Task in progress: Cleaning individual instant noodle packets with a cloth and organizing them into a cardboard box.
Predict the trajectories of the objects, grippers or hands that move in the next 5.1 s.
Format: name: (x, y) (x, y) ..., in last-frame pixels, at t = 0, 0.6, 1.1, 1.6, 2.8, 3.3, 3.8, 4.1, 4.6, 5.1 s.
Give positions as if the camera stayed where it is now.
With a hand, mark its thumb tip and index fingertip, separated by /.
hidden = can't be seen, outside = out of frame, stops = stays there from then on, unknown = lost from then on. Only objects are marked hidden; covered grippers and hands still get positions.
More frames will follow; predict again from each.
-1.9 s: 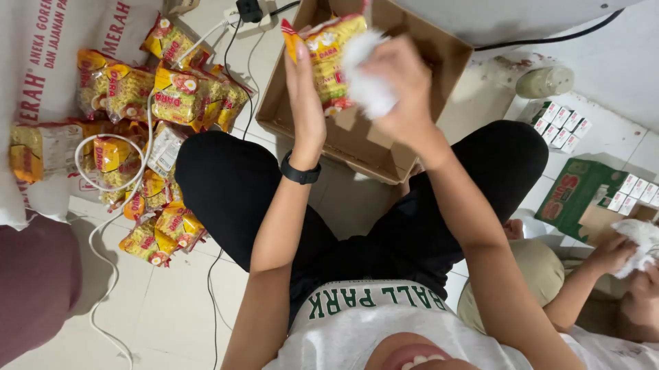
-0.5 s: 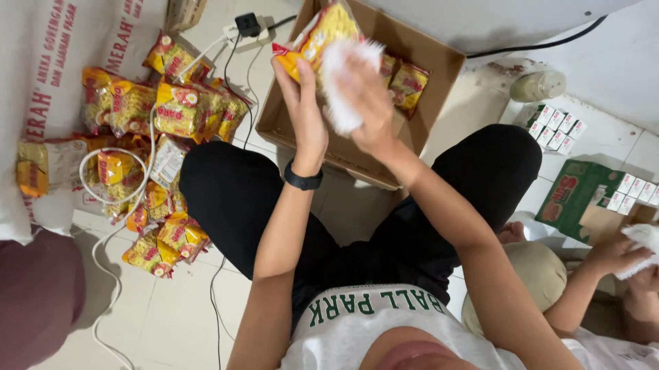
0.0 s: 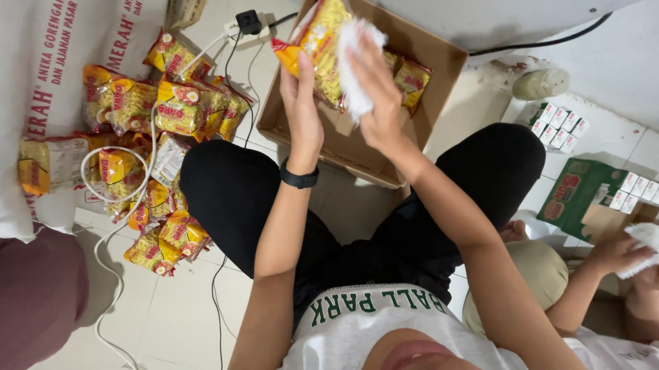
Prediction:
yellow instant noodle packet: (321, 49) (332, 63) (326, 58) (322, 54) (321, 55) (316, 52) (336, 62) (362, 64) (346, 64) (354, 83)
white fluffy cloth: (356, 67) (364, 58) (358, 72) (354, 78) (352, 72) (348, 82) (369, 65) (395, 60) (380, 87) (371, 79)
left hand: (303, 61)/(306, 38) (318, 64)/(322, 42) (308, 61)/(319, 44) (295, 60)/(295, 33) (293, 65)/(290, 43) (282, 63)/(310, 42) (308, 63)/(313, 38) (347, 71)/(326, 28) (331, 63)/(309, 25) (340, 74)/(336, 28)
right hand: (344, 79)/(350, 52) (360, 72)/(365, 34) (355, 78)/(357, 52) (343, 93)/(342, 65) (340, 82)/(344, 59) (324, 97)/(336, 74) (364, 70)/(366, 42) (387, 64)/(381, 49) (369, 93)/(377, 68) (362, 92)/(360, 79)

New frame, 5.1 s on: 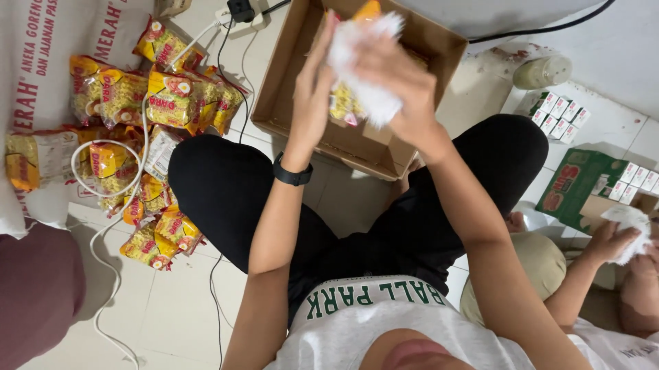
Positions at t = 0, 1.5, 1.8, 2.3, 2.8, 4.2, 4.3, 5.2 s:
yellow instant noodle packet: (348, 72) (343, 48) (345, 85) (345, 51) (323, 42) (301, 42) (305, 42) (354, 99)
white fluffy cloth: (366, 68) (349, 97) (364, 65) (354, 86) (343, 104) (354, 89) (352, 90) (388, 92)
left hand: (333, 63)/(329, 14) (321, 55)/(307, 17) (338, 61)/(334, 25) (331, 63)/(321, 18) (304, 52)/(281, 12) (287, 63)/(296, 37) (290, 62)/(304, 33) (361, 84)/(363, 63)
right hand: (357, 82)/(354, 68) (332, 119)/(331, 101) (348, 85)/(350, 62) (342, 106)/(339, 87) (324, 131)/(323, 112) (358, 88)/(359, 73) (340, 84)/(358, 72) (377, 93)/(369, 75)

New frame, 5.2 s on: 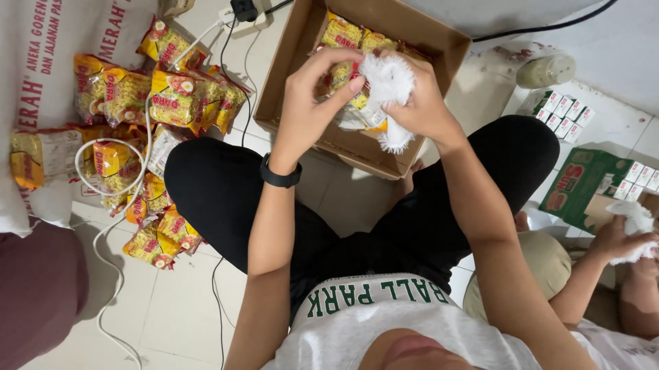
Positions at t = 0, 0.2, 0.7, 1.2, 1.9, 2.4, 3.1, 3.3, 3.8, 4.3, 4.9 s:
yellow instant noodle packet: (355, 98) (355, 100) (346, 94) (350, 98) (353, 111) (342, 100) (342, 109) (334, 94) (322, 89) (311, 85) (306, 77)
white fluffy cloth: (389, 90) (386, 92) (369, 97) (367, 93) (377, 99) (366, 99) (360, 99) (357, 96) (357, 101) (355, 102) (362, 94)
left hand: (362, 82)/(364, 62) (348, 71)/(350, 71) (332, 61)/(337, 65) (355, 72)/(348, 79) (351, 76)/(349, 91) (339, 70)/(340, 68) (348, 80)/(347, 84) (325, 66)/(325, 63) (301, 56)/(300, 55) (280, 54)/(280, 55) (262, 52)/(263, 50)
right hand: (378, 92)/(371, 74) (371, 94)/(364, 68) (367, 100)/(364, 81) (353, 88)/(361, 80) (373, 101)/(361, 67) (362, 87)/(362, 86) (355, 83)/(356, 85) (348, 87)/(357, 85) (372, 90)/(358, 89) (369, 92)/(358, 92) (359, 78)/(363, 75)

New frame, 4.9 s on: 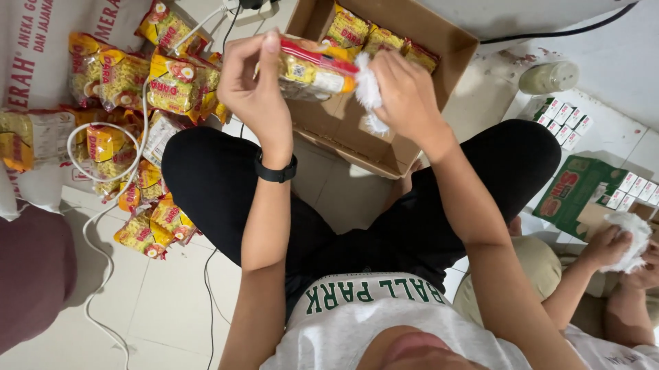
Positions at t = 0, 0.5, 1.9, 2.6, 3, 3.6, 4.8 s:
yellow instant noodle packet: (314, 70) (324, 68) (349, 68) (340, 57) (338, 56) (340, 58) (334, 50)
white fluffy cloth: (369, 90) (379, 81) (397, 61) (377, 56) (371, 61) (365, 55) (362, 71)
left hand: (272, 42)/(272, 39) (267, 47)/(275, 54) (296, 58)/(332, 29) (325, 65)/(330, 11) (327, 66)/(336, 15) (325, 57)/(337, 13) (296, 44)/(312, 11)
right hand: (367, 74)/(371, 72) (366, 84)/(365, 57) (396, 66)/(409, 35) (352, 85)/(359, 73) (353, 87)/(357, 69) (348, 71)/(350, 51) (345, 83)/(349, 65)

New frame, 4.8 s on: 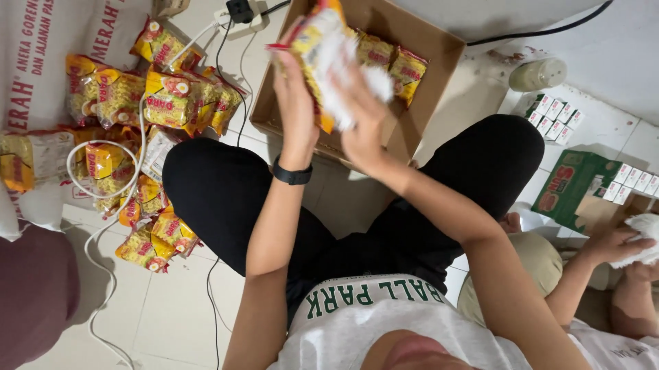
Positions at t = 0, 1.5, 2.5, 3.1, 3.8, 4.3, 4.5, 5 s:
yellow instant noodle packet: (319, 60) (303, 58) (314, 64) (325, 87) (319, 72) (316, 71) (324, 84) (312, 75)
white fluffy cloth: (348, 78) (323, 101) (332, 80) (345, 50) (340, 68) (337, 66) (338, 51) (335, 62)
left hand: (281, 55)/(297, 23) (261, 56)/(300, 38) (290, 60)/(302, 31) (315, 64)/(320, 45) (301, 59)/(299, 35) (295, 57)/(305, 32) (310, 58)/(323, 44) (288, 54)/(302, 37)
right hand: (332, 90)/(334, 73) (305, 115)/(304, 102) (314, 98)/(317, 81) (344, 59)/(341, 31) (336, 85)/(334, 59) (325, 83)/(328, 61) (336, 65)/(336, 38) (341, 84)/(330, 50)

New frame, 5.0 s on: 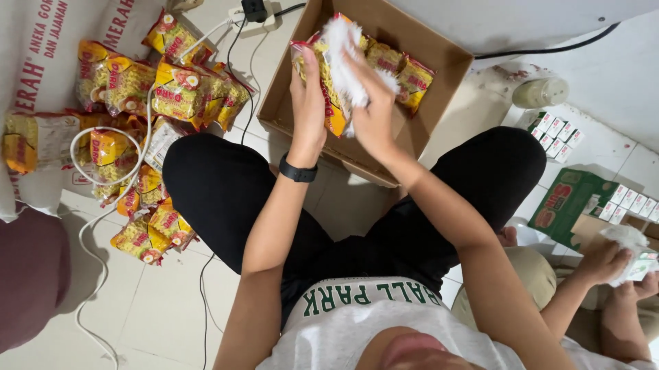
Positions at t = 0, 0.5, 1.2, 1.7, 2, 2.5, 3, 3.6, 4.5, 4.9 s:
yellow instant noodle packet: (327, 77) (314, 69) (310, 51) (366, 44) (355, 64) (362, 55) (350, 80) (338, 81) (346, 81) (333, 75)
white fluffy cloth: (350, 66) (342, 73) (360, 60) (381, 100) (400, 72) (397, 56) (380, 48) (371, 53) (369, 45) (361, 66)
left hand: (307, 54)/(319, 39) (287, 53)/(305, 37) (279, 83)/(260, 32) (365, 81)/(291, 27) (375, 80)/(393, 49) (390, 91)/(344, 22) (330, 68)/(352, 47) (326, 59)/(352, 41) (338, 63)/(350, 44) (329, 61)/(343, 41)
right hand: (354, 88)/(346, 54) (359, 99)/(335, 62) (361, 72)/(355, 59) (394, 46)/(367, 31) (378, 57)/(385, 39) (418, 55)/(387, 44) (384, 60)/(392, 28) (374, 87)/(375, 55) (372, 71)/(380, 35) (362, 106)/(359, 70)

